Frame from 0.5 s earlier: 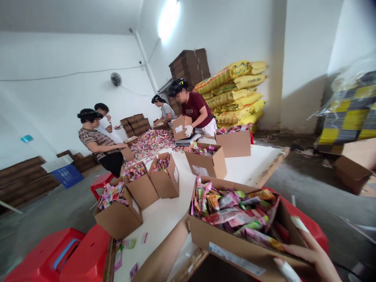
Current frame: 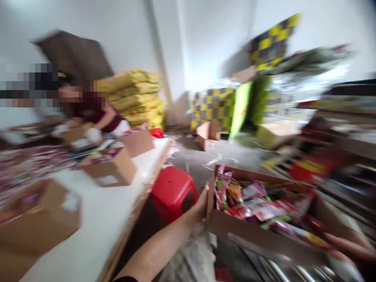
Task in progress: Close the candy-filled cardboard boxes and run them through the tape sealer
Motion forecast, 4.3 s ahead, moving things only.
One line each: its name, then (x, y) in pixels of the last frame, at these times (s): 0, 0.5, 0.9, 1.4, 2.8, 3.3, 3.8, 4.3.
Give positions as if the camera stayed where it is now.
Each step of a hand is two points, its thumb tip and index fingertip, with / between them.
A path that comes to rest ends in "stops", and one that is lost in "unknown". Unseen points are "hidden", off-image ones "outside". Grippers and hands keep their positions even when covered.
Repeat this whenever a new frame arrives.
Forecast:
candy-filled cardboard box: (264, 215) (333, 236) (309, 234) (325, 242) (344, 249) (355, 197) hidden hidden
left hand: (210, 183)/(225, 185) (296, 216)/(298, 193) (321, 226)/(322, 241) (340, 249)/(334, 221) (348, 259)/(351, 236) (254, 175)/(270, 175) (189, 184)/(192, 189) (87, 185)/(94, 184)

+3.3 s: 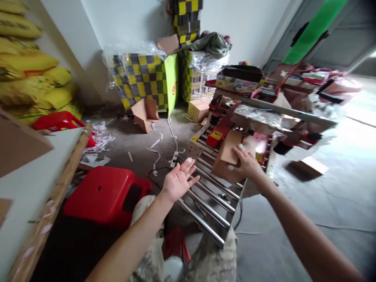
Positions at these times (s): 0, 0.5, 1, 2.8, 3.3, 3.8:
candy-filled cardboard box: outside outside outside (221, 195) (220, 190) (212, 189)
left hand: (179, 163)/(191, 158) (96, 213)/(106, 214) outside unknown
right hand: (228, 164)/(233, 149) (178, 202)/(175, 191) outside (272, 224)/(256, 221) (242, 228)/(229, 190) (229, 184)/(236, 171)

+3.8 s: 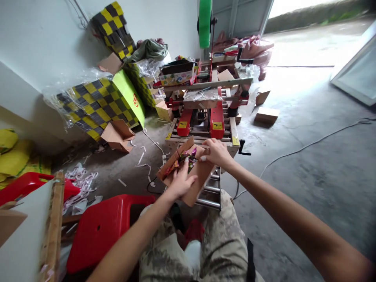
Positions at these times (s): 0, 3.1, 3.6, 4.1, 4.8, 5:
candy-filled cardboard box: hidden hidden (69, 228) (196, 172) (192, 179) (196, 178)

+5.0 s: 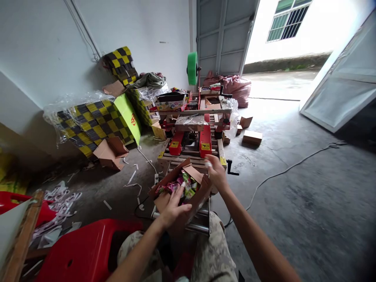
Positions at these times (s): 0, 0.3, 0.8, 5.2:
left hand: (192, 204)/(186, 184) (193, 189)/(187, 175) (188, 186)/(191, 179) unknown
right hand: (205, 163)/(202, 159) (198, 180)/(198, 169) (187, 182)/(193, 171) (195, 203)/(188, 198)

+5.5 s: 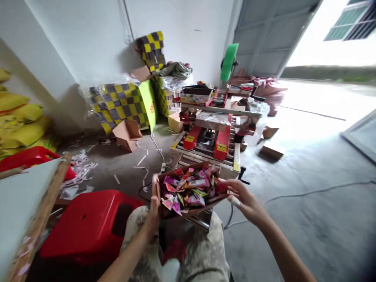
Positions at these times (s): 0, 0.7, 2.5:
left hand: (160, 196)/(156, 173) (197, 199)/(196, 184) (186, 172)/(189, 166)
right hand: (226, 194)/(220, 184) (208, 192)/(200, 186) (192, 184)/(196, 171)

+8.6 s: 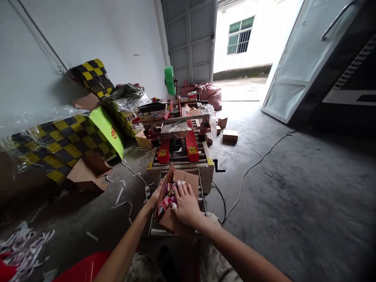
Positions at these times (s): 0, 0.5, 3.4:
left hand: (163, 178)/(169, 175) (179, 192)/(178, 180) unknown
right hand: (171, 201)/(173, 185) (188, 196)/(191, 185) outside

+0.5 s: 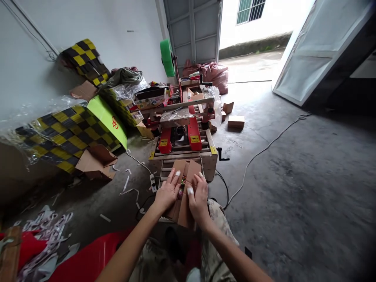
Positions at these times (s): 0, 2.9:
right hand: (190, 190)/(193, 179) outside

